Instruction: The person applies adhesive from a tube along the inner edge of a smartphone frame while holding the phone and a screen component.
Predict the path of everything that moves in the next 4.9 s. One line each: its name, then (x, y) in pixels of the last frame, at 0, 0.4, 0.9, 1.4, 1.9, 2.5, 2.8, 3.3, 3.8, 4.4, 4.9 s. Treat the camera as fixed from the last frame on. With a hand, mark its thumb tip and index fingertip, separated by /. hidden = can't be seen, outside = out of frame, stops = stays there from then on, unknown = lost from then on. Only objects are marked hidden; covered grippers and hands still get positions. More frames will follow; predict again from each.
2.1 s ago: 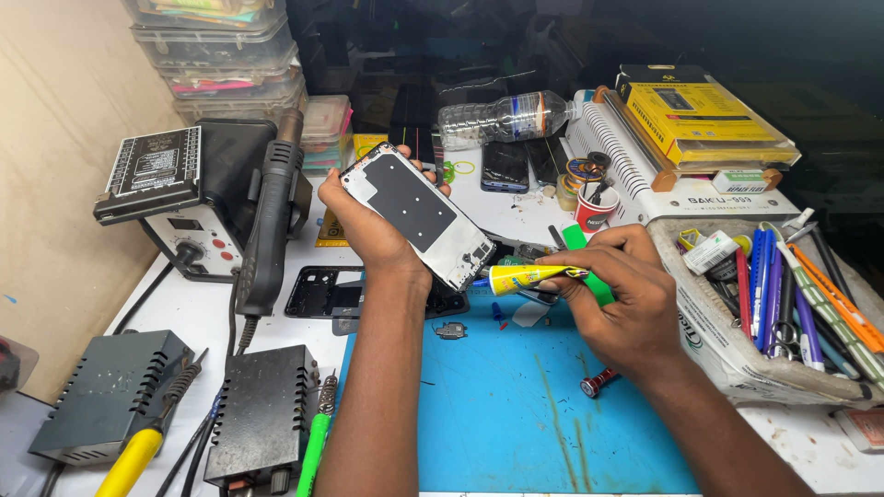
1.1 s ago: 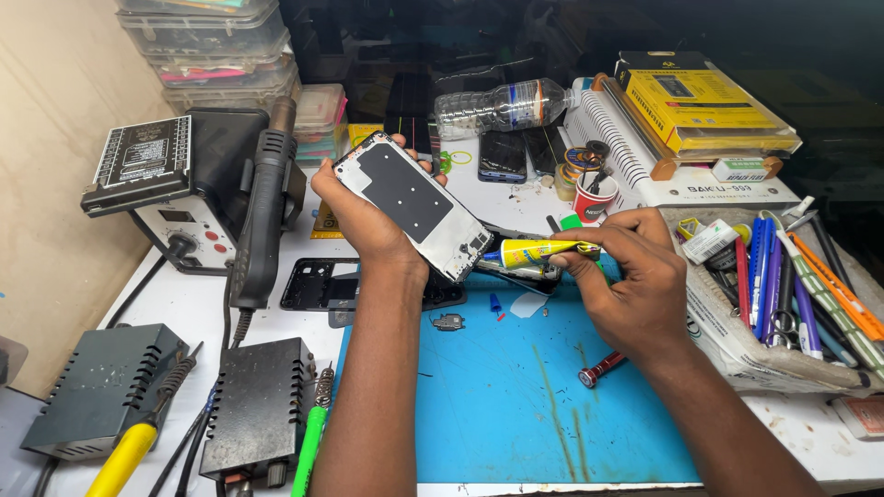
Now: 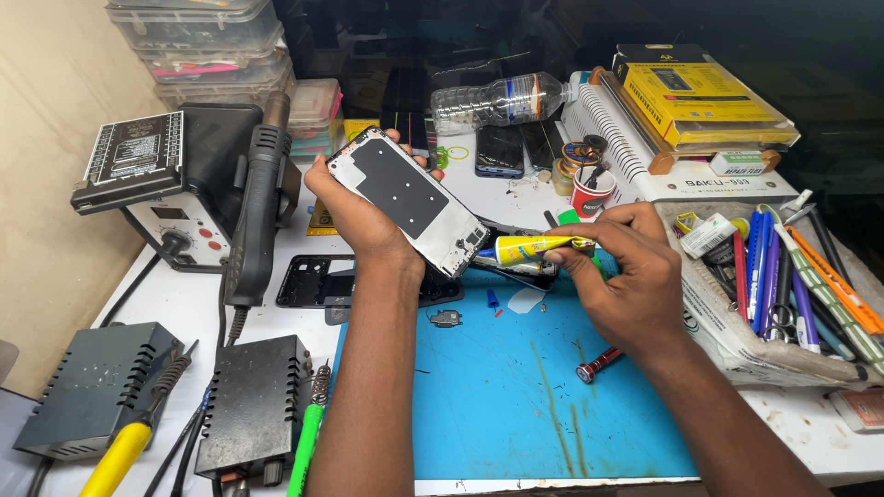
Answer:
smartphone frame with silver plate: (407, 203) (407, 202) (407, 201) (406, 201) (406, 201) (404, 201) (423, 208) (525, 250) (519, 254) (430, 219) (420, 224)
yellow adhesive tube: (533, 247) (537, 242) (543, 236) (543, 236) (547, 231) (548, 230) (660, 160) (639, 170) (555, 153) (433, 132) (420, 137)
left hand: (316, 162)/(392, 135) (316, 163)/(391, 135) (316, 161)/(391, 134) (316, 162)/(390, 134) (315, 160)/(388, 133) (314, 159)/(387, 132) (339, 151)/(418, 133) (475, 150)/(563, 181) (460, 168)/(541, 182) (347, 163)/(417, 154) (334, 170)/(404, 157)
right hand: (553, 251)/(559, 227) (555, 249)/(561, 227) (562, 243)/(569, 220) (558, 244)/(568, 222) (565, 238)/(573, 216) (567, 237)/(577, 216) (645, 188)/(647, 170) (618, 195)/(608, 186) (550, 193)/(543, 186) (483, 318)/(502, 295) (534, 233)/(523, 217)

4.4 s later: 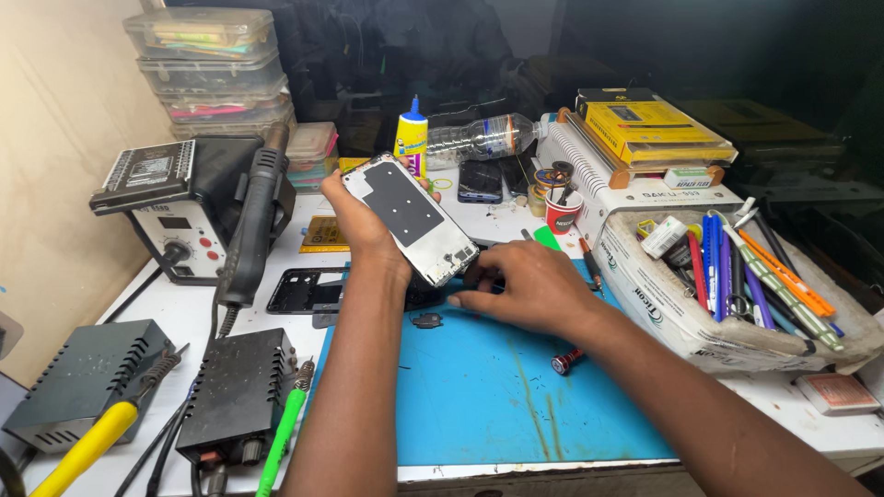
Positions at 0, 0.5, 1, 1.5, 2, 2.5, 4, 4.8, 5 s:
smartphone frame with silver plate: (409, 220) (400, 224) (474, 248) (472, 247) (469, 245) (445, 243) (451, 250) (452, 247) (454, 244)
yellow adhesive tube: (410, 142) (398, 146) (528, 181) (522, 179) (521, 180) (500, 188) (506, 200) (513, 196) (559, 156)
small blue tube cap: hidden hidden (586, 153) (583, 156) (578, 158) (550, 175) (542, 200) (556, 194) (608, 165)
left hand: (335, 169)/(397, 161) (324, 174)/(386, 164) (439, 158)/(502, 195) (440, 155)/(497, 190) (441, 156)/(496, 193) (428, 151)/(474, 193) (440, 156)/(480, 202) (435, 158)/(483, 195) (429, 153)/(483, 185)
right hand: (458, 307)/(477, 289) (501, 227)/(492, 215) (605, 142)/(593, 152) (599, 143)/(590, 156) (595, 145)/(587, 157) (555, 177)/(554, 170) (541, 178)/(544, 221) (517, 200)/(526, 178) (564, 170)/(582, 144)

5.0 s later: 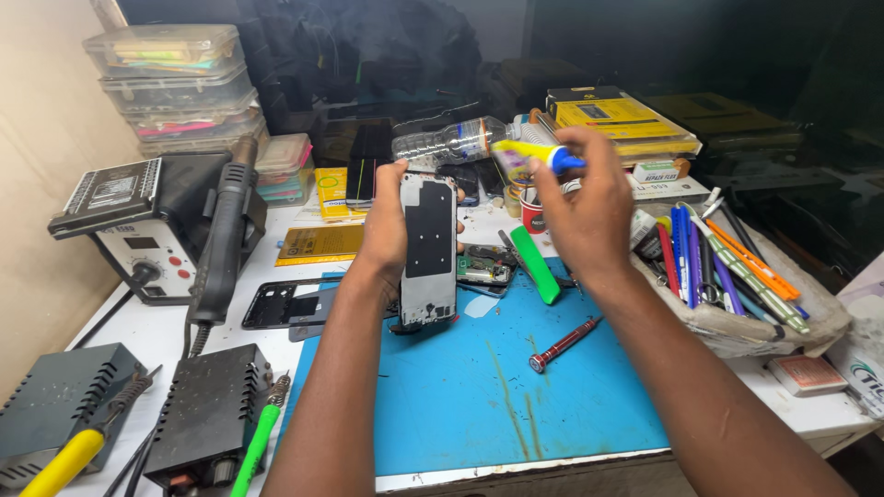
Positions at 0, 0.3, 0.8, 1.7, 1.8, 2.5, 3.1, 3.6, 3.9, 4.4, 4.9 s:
smartphone frame with silver plate: (428, 250) (422, 244) (418, 235) (437, 240) (437, 240) (437, 237) (466, 197) (528, 147) (538, 155) (530, 161) (521, 170)
yellow adhesive tube: (528, 156) (535, 207) (540, 210) (549, 215) stops
small blue tube cap: (576, 163) (547, 209) hidden hidden hidden hidden hidden hidden hidden hidden hidden
left hand: (397, 159)/(454, 189) (376, 156)/(457, 176) (354, 158)/(442, 156) (369, 165)/(449, 160) (370, 167)/(450, 162) (370, 160)/(451, 161) (330, 158)/(441, 155) (309, 169)/(465, 143) (352, 174)/(456, 175) (520, 387)/(424, 300) (525, 478)/(422, 374)
right hand: (534, 170)/(551, 143) (534, 223)/(541, 192) (467, 214)/(484, 179) (453, 242)/(465, 200) (453, 242)/(465, 200) (454, 239)/(464, 200) (484, 204)/(495, 172) (540, 162)/(555, 143) (549, 165)/(566, 147) (544, 171)/(566, 150) (533, 179)/(558, 156)

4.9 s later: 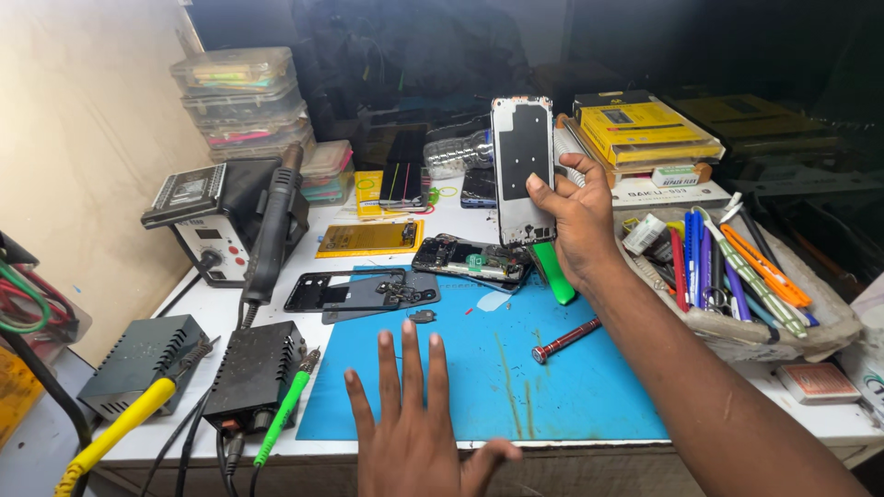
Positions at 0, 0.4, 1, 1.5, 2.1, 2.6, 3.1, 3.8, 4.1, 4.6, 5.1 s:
smartphone frame with silver plate: (525, 171) (515, 177) (488, 196) (394, 177) (281, 175) (270, 183) (274, 181) (397, 133) (418, 136) stops
yellow printed screen sheet: (370, 239) (370, 239) (370, 239) (370, 239) (370, 239) (370, 239) (370, 239) (370, 239) (340, 218) (331, 213) (329, 212)
left hand: (509, 445)/(424, 348) (458, 271)/(436, 230) (449, 178)/(498, 182) (341, 170)/(415, 147) (203, 205)/(282, 128) (187, 212)/(265, 135) (190, 208)/(260, 141) (333, 130)/(407, 108) (357, 127)/(431, 118) (356, 130)/(428, 117) (352, 133)/(427, 118)
right hand: (534, 179)/(561, 158) (523, 186)/(551, 160) (505, 200)/(515, 170) (518, 177)/(506, 179) (373, 231)/(377, 221) (388, 226)/(396, 228) (375, 235)/(394, 227) (420, 175)/(427, 127) (456, 156)/(446, 112) (457, 149)/(449, 118) (457, 146)/(445, 118)

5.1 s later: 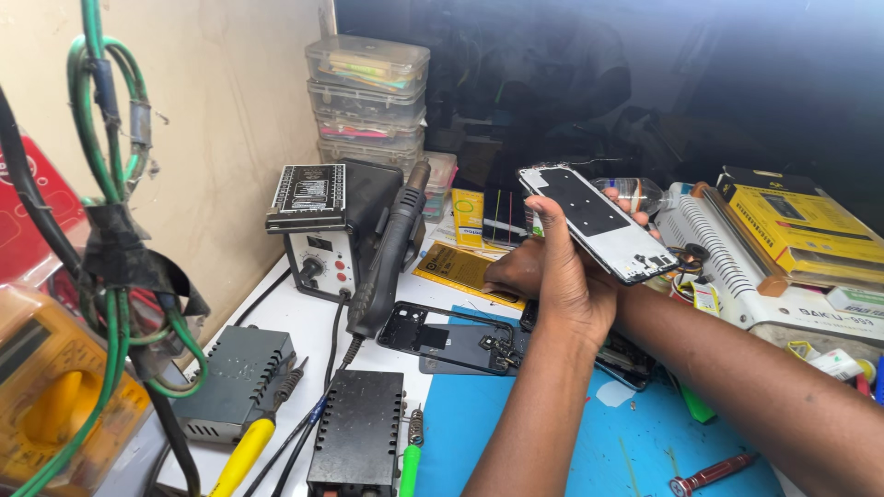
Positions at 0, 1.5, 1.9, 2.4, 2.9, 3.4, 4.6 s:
clear screen film: hidden (452, 260) (455, 260) (456, 260) (464, 259) (483, 264) (495, 227)
right hand: (622, 227)/(631, 202) (624, 223)/(636, 199) (623, 229)/(637, 202) (631, 232)/(644, 210) (626, 220)/(633, 193) (617, 219)/(621, 193) (633, 208)/(637, 191)

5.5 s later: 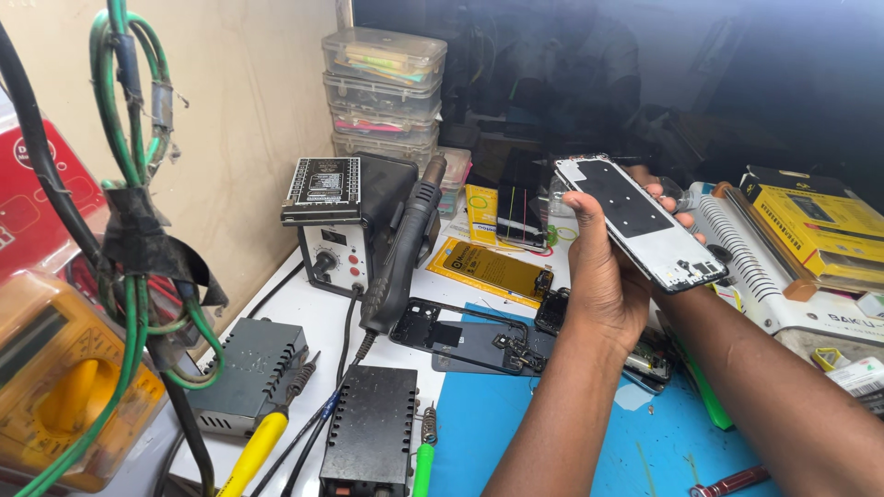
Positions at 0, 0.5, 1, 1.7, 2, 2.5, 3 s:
smartphone frame with silver plate: (639, 222) (644, 223) (623, 218) stops
left hand: (570, 196)/(651, 192) (570, 202)/(660, 194) (546, 201)/(638, 184) stops
right hand: (655, 206)/(662, 194) (499, 302)/(508, 243) (490, 305)/(503, 247) (491, 296)/(494, 258) (490, 301)/(497, 257) (482, 300)/(487, 253) (490, 246)/(512, 237)

